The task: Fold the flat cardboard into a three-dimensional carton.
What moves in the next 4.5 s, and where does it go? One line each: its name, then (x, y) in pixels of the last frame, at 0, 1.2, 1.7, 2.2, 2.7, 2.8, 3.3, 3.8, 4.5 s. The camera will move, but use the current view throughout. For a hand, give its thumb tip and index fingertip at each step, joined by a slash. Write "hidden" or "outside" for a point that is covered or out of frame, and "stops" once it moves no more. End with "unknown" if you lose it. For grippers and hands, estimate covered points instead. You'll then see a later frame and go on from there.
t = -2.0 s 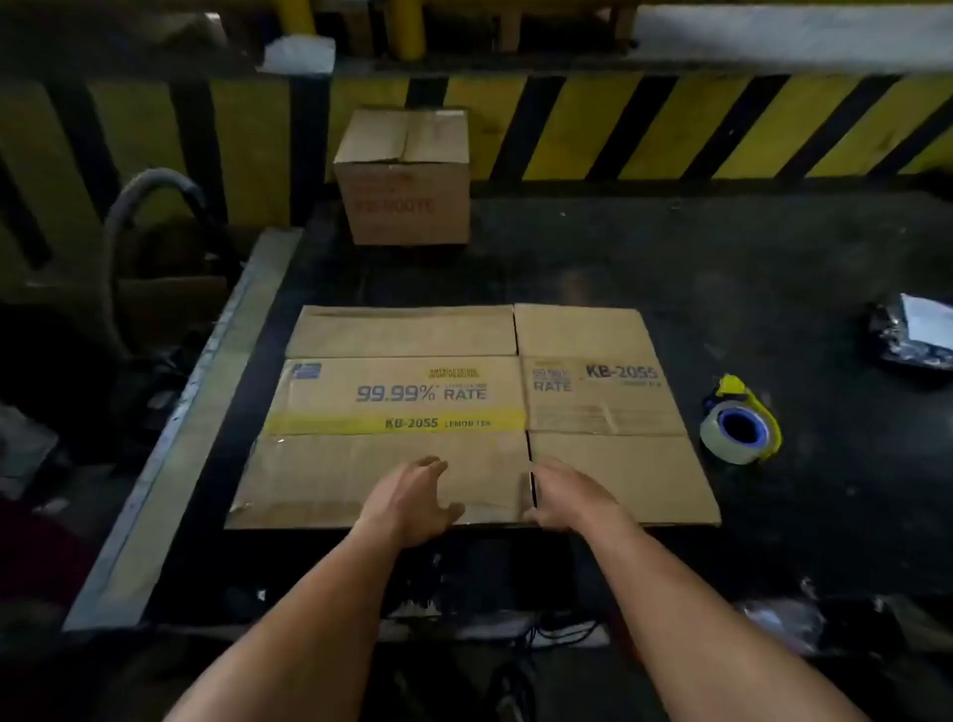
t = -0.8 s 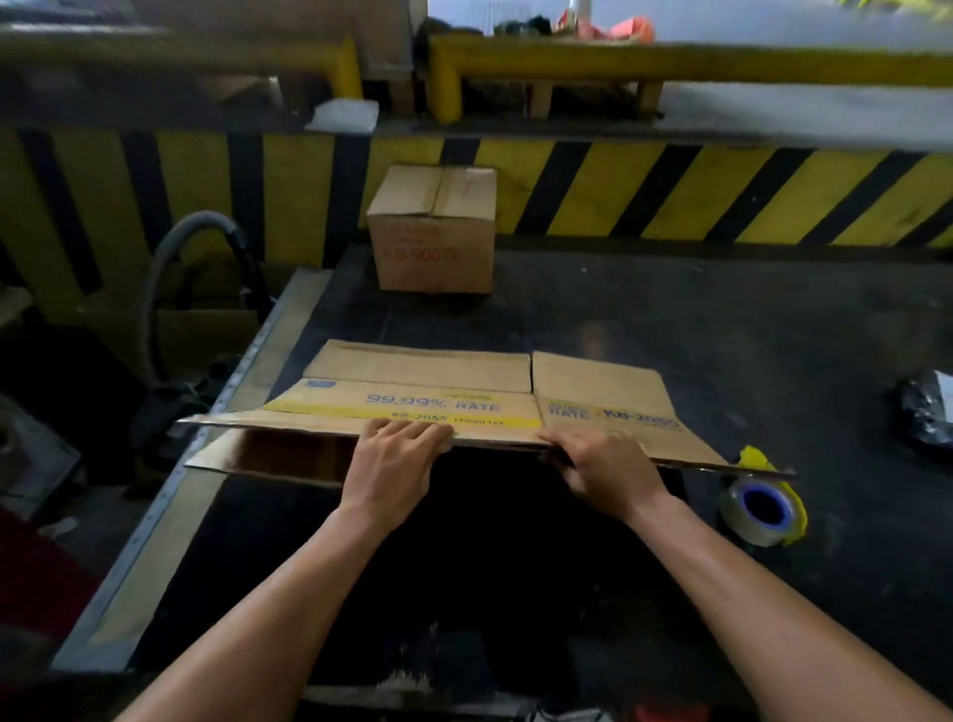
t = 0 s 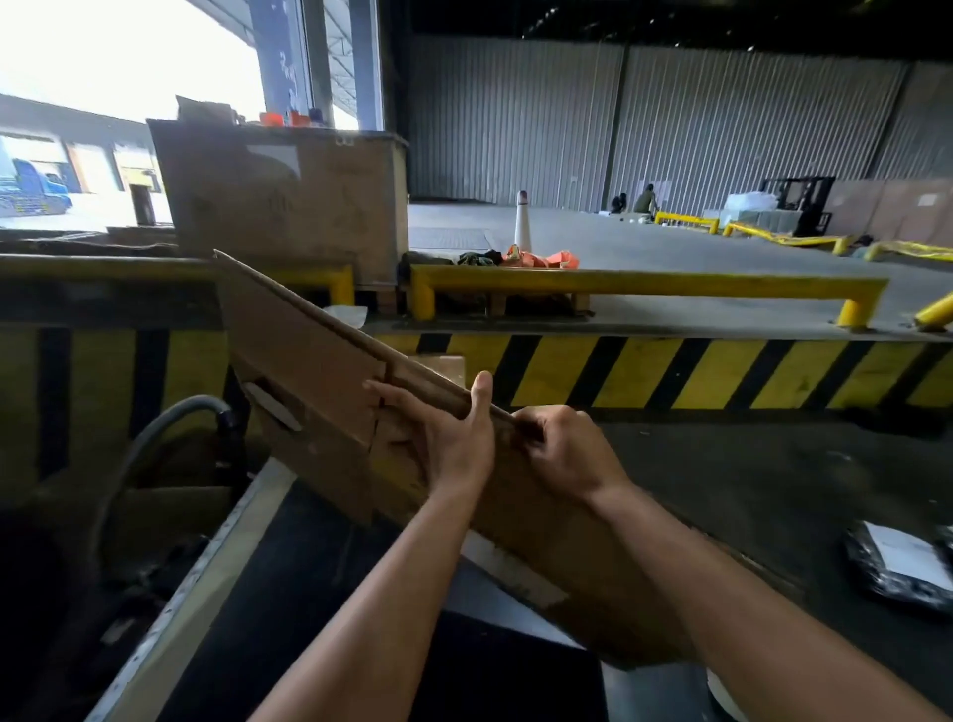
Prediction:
large brown KB-2055 cardboard carton: (469, 476) (510, 539) (497, 510) (509, 504) (527, 527) (530, 525) (515, 527) (493, 521) (436, 559)
left hand: (486, 373)/(368, 374) (458, 436)/(419, 419) (461, 456)/(434, 399) (411, 441)/(401, 387) (475, 526)/(427, 436) (492, 560)/(439, 462) (389, 455)/(367, 398) (383, 446)/(373, 389) (316, 503)/(315, 439)
right hand: (509, 428)/(498, 430) (519, 427)/(519, 455) (521, 430)/(512, 380) (590, 423)/(576, 375) (609, 444)/(595, 393) (608, 441)/(596, 392) (650, 461)/(624, 400) (602, 448)/(608, 397) (541, 505)/(539, 434)

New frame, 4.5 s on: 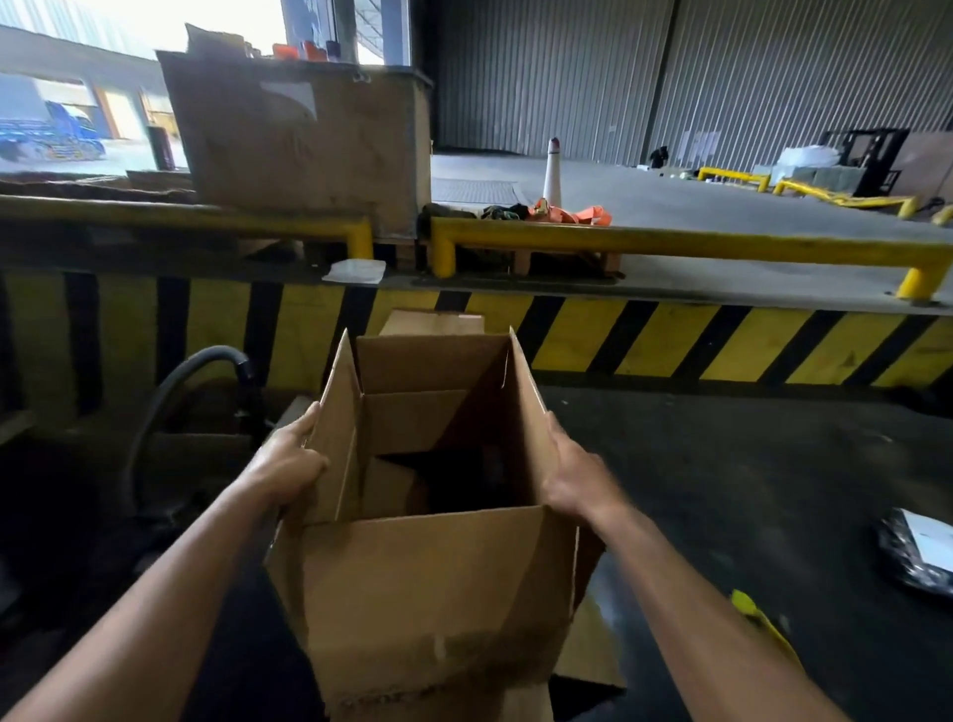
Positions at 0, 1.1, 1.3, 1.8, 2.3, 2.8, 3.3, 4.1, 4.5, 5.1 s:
large brown KB-2055 cardboard carton: (439, 529) (441, 548) (447, 547) (452, 561) (440, 527) (446, 509) (455, 516) (447, 515) (451, 539) (453, 547)
left hand: (316, 467)/(318, 401) (353, 501)/(372, 426) (358, 497)/(371, 422) (358, 503)/(355, 433) (351, 480)/(359, 415) (375, 476)/(359, 413) (364, 476)/(358, 415) (369, 476)/(359, 417) (379, 493)/(372, 438) (419, 501)/(419, 481)
right hand: (552, 481)/(554, 406) (523, 514)/(520, 520) (497, 542)/(516, 524) (451, 601)/(481, 560) (450, 501)/(470, 473) (444, 394)/(457, 358) (437, 432)/(446, 438) (439, 430)/(443, 402) (504, 491)/(516, 461) (483, 552)/(498, 522)

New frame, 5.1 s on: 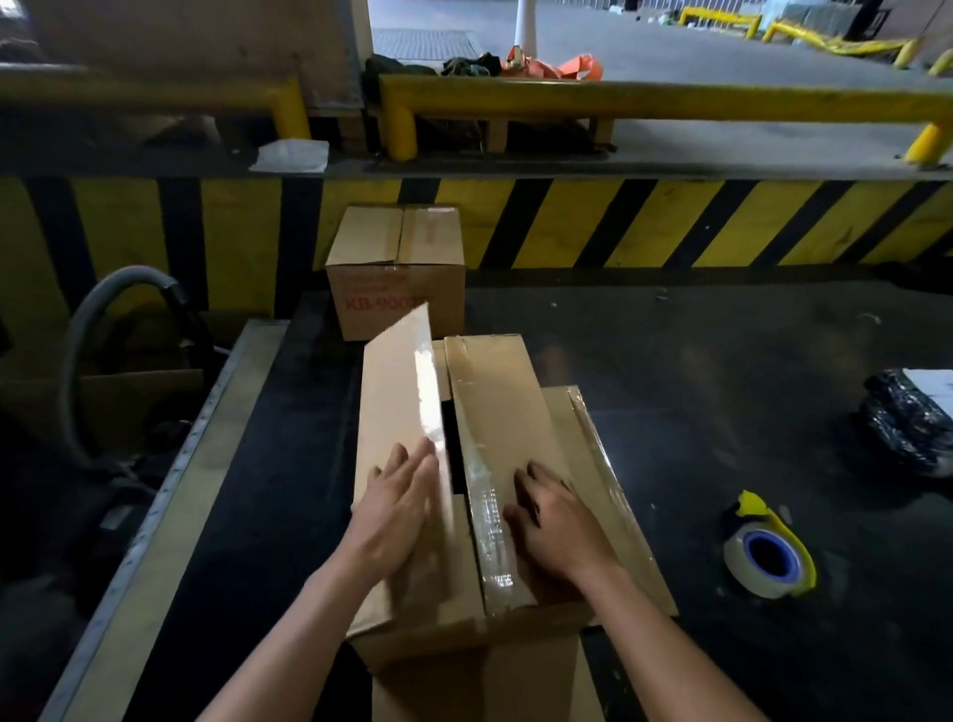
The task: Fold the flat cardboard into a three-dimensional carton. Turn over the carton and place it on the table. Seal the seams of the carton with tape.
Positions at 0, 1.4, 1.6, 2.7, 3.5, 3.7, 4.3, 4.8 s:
large brown KB-2055 cardboard carton: (476, 499) (482, 492) (472, 476) (472, 507) (483, 525) (481, 519) stops
yellow and blue tape dispenser with clear tape: (768, 551) (768, 551) (768, 551) (768, 551) (768, 551) (768, 551) (763, 532) (756, 556)
left hand: (434, 458)/(427, 430) (423, 365)/(365, 333) (374, 370)/(303, 351) (365, 499)/(307, 463) (392, 512)/(342, 464) (412, 505)/(379, 470) (668, 520)/(639, 470) (674, 518)/(641, 469)
right hand: (509, 498)/(520, 461) (555, 528)/(628, 522) (586, 477)/(620, 483) (597, 460)/(631, 429) (623, 485)/(653, 453) (627, 492)/(655, 458) (766, 529)/(779, 509) (783, 564)/(805, 555)

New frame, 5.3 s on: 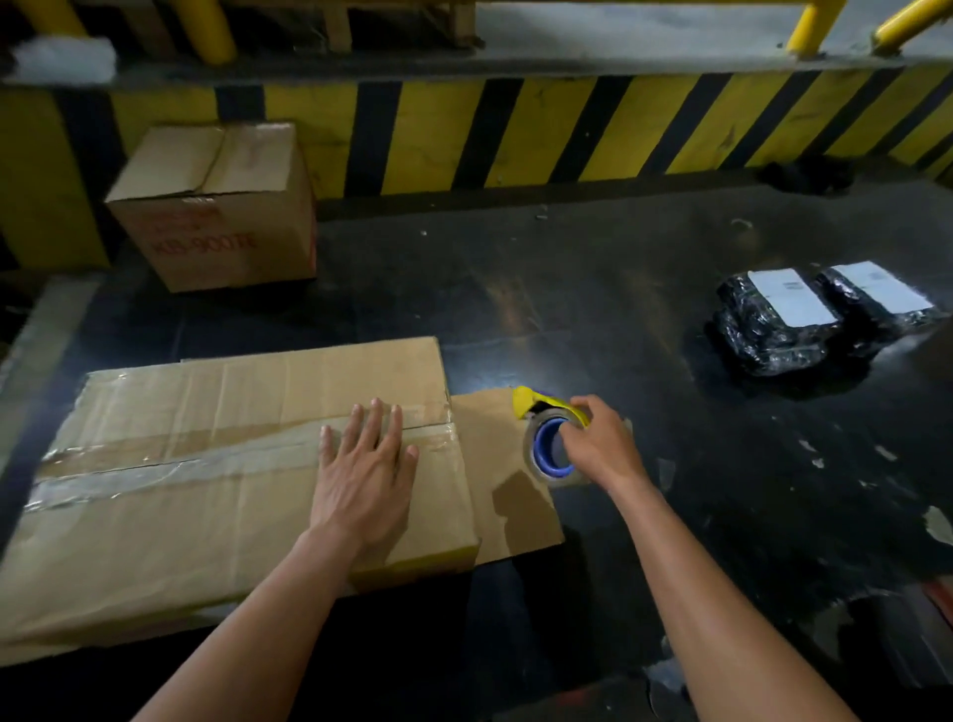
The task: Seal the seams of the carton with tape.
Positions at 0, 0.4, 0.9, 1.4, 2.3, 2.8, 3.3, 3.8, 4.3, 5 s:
yellow and blue tape dispenser with clear tape: (554, 435) (374, 391) (132, 435) (108, 430) (96, 432) (128, 437) (149, 443) (153, 444) (167, 444) (169, 441)
left hand: (413, 443)/(397, 400) (245, 457)/(240, 417) (69, 491)/(35, 447) (12, 418)/(56, 417) (44, 435)/(63, 432) (20, 452)/(32, 452) (7, 469)/(12, 474) (21, 468)/(27, 473) (36, 470)/(41, 477) (19, 464)/(32, 468)
right hand: (571, 428)/(569, 404) (375, 397)/(371, 353) (92, 457)/(114, 387) (68, 453)/(76, 373) (65, 454)/(43, 384) (110, 452)/(61, 401) (120, 460)/(86, 411) (128, 466)/(88, 410) (143, 465)/(107, 411) (144, 456)/(111, 405)

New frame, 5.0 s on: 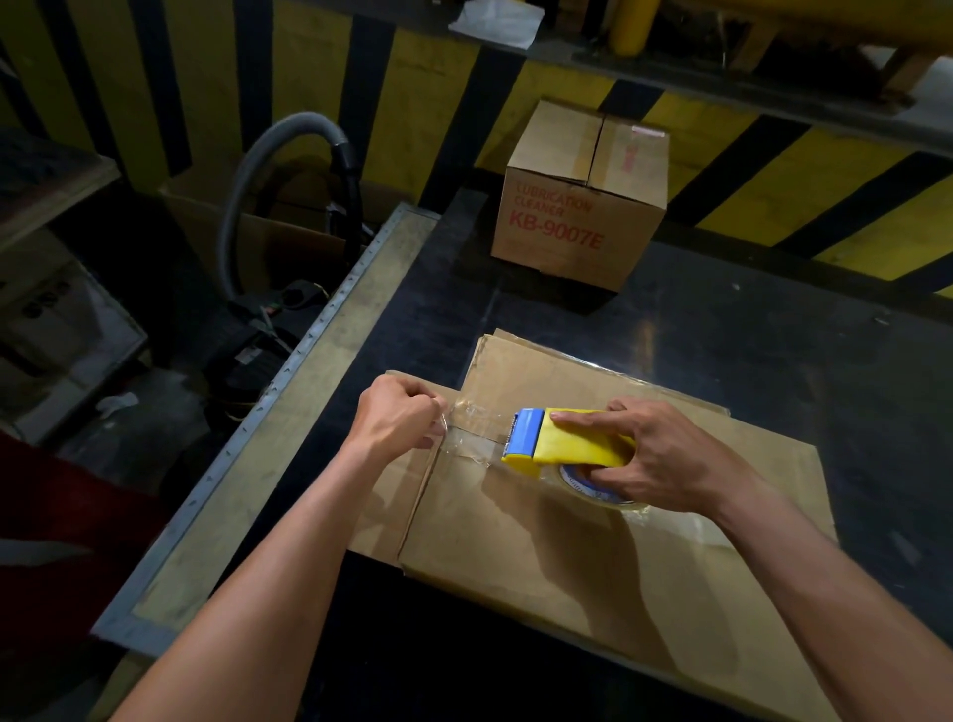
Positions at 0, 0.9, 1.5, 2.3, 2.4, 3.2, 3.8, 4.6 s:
yellow and blue tape dispenser with clear tape: (572, 451) (571, 451) (574, 452) (571, 450) (571, 450) (568, 450) (572, 452) (637, 473)
left hand: (435, 403)/(445, 412) (433, 409)/(440, 417) (435, 397)/(440, 410) (440, 403)/(443, 413) (442, 404)/(444, 416) (443, 403)/(442, 396) (480, 448)/(471, 402) (485, 446)/(478, 399)
right hand: (577, 469)/(557, 402) (574, 468)/(555, 401) (578, 468)/(559, 400) (574, 466)/(556, 402) (573, 466)/(555, 401) (569, 458)/(548, 402) (570, 453)/(545, 398) (640, 484)/(610, 423)

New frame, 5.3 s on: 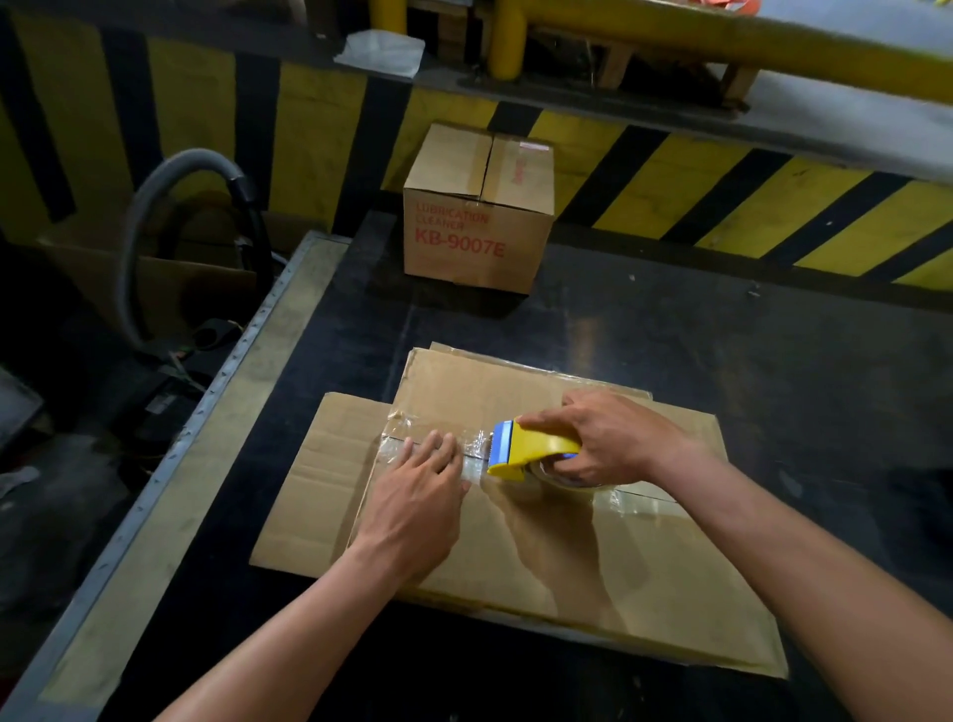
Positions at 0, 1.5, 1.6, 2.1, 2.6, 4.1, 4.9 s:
yellow and blue tape dispenser with clear tape: (538, 453) (554, 454) (560, 454) (616, 469) (620, 478) (726, 492) (722, 494)
left hand: (466, 475)/(461, 434) (485, 474)/(472, 425) (489, 478)/(472, 427) (496, 480)/(474, 427) (560, 494)/(532, 438) (654, 525)/(619, 457) (649, 522)/(609, 457)
right hand: (542, 455)/(512, 403) (555, 464)/(528, 412) (565, 461)/(536, 411) (622, 474)/(584, 426) (621, 488)/(586, 436) (733, 502)/(690, 446) (728, 506)/(687, 449)

